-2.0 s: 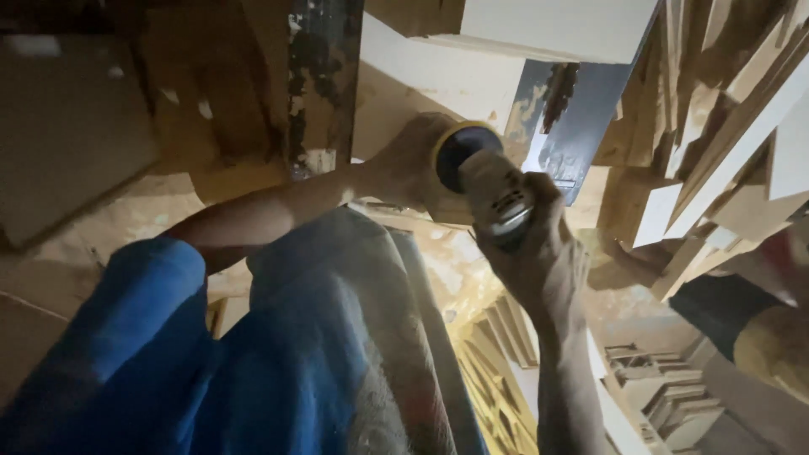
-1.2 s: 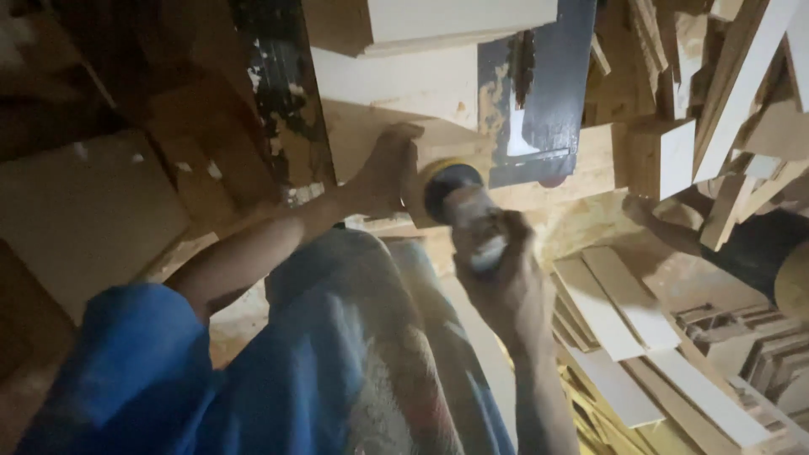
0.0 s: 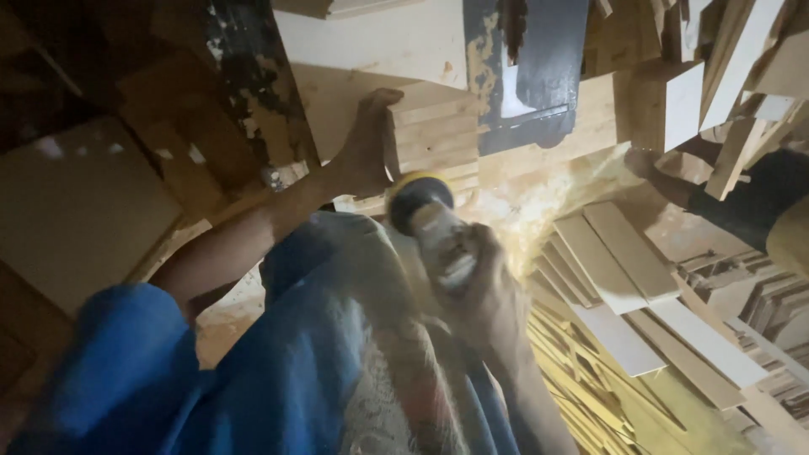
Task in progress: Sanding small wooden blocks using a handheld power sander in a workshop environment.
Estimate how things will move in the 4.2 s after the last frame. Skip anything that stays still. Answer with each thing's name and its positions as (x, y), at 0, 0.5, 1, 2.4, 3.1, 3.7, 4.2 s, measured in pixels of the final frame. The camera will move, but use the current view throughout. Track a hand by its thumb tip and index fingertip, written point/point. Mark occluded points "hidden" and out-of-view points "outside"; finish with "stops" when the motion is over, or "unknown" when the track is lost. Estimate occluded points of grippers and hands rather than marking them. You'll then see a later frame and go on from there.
handheld power sander with yellow-edged disc: (437, 233) (477, 166) (528, 149) (417, 200) (493, 179) (486, 196) (443, 202)
stack of small wooden blocks: (436, 145) (428, 152) (437, 148) (442, 131) (446, 134) stops
left hand: (411, 194)/(399, 101) (420, 191)/(399, 101) (416, 192)/(401, 98) (400, 130)/(373, 135) (396, 154)/(384, 154) (411, 153)/(405, 107) (404, 119)/(401, 107)
right hand: (436, 269)/(474, 230) (462, 206)/(511, 160) (499, 197)/(562, 151) (409, 232)/(449, 194) (466, 208)/(519, 183) (467, 217)/(513, 198) (434, 226)/(480, 203)

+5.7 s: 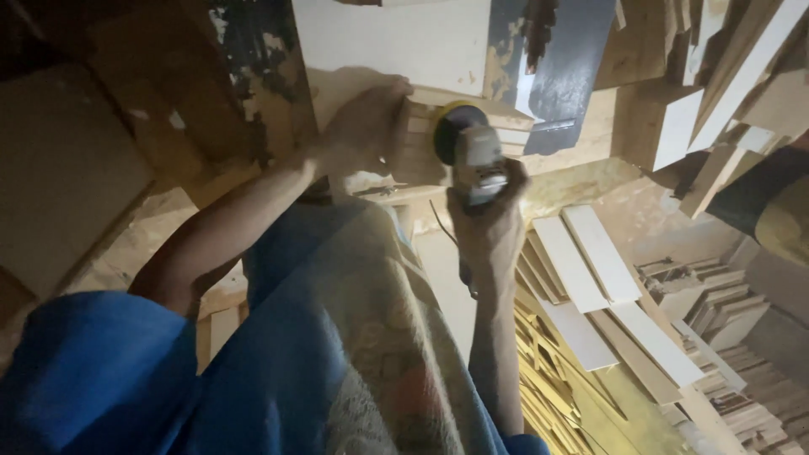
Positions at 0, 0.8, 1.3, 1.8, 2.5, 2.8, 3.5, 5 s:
handheld power sander with yellow-edged disc: (475, 155) (505, 158) (429, 207) (529, 277) (495, 305) (507, 290) (462, 245) (482, 245)
stack of small wooden blocks: (458, 136) (455, 140) (467, 143) (460, 146) (482, 155) (449, 160) (458, 160) (452, 166)
left hand: (401, 153)/(413, 107) (397, 146)/(408, 112) (390, 161)/(432, 140) (418, 198)/(427, 84) (494, 192)/(500, 124) (422, 180)/(423, 113) (439, 196)/(427, 141) (448, 208)/(451, 144)
right hand: (455, 191)/(503, 165) (479, 190)/(531, 168) (419, 237)/(465, 209) (508, 283)/(550, 286) (473, 311)/(508, 312) (479, 305)/(526, 298) (442, 281)/(499, 236) (462, 278)/(522, 241)

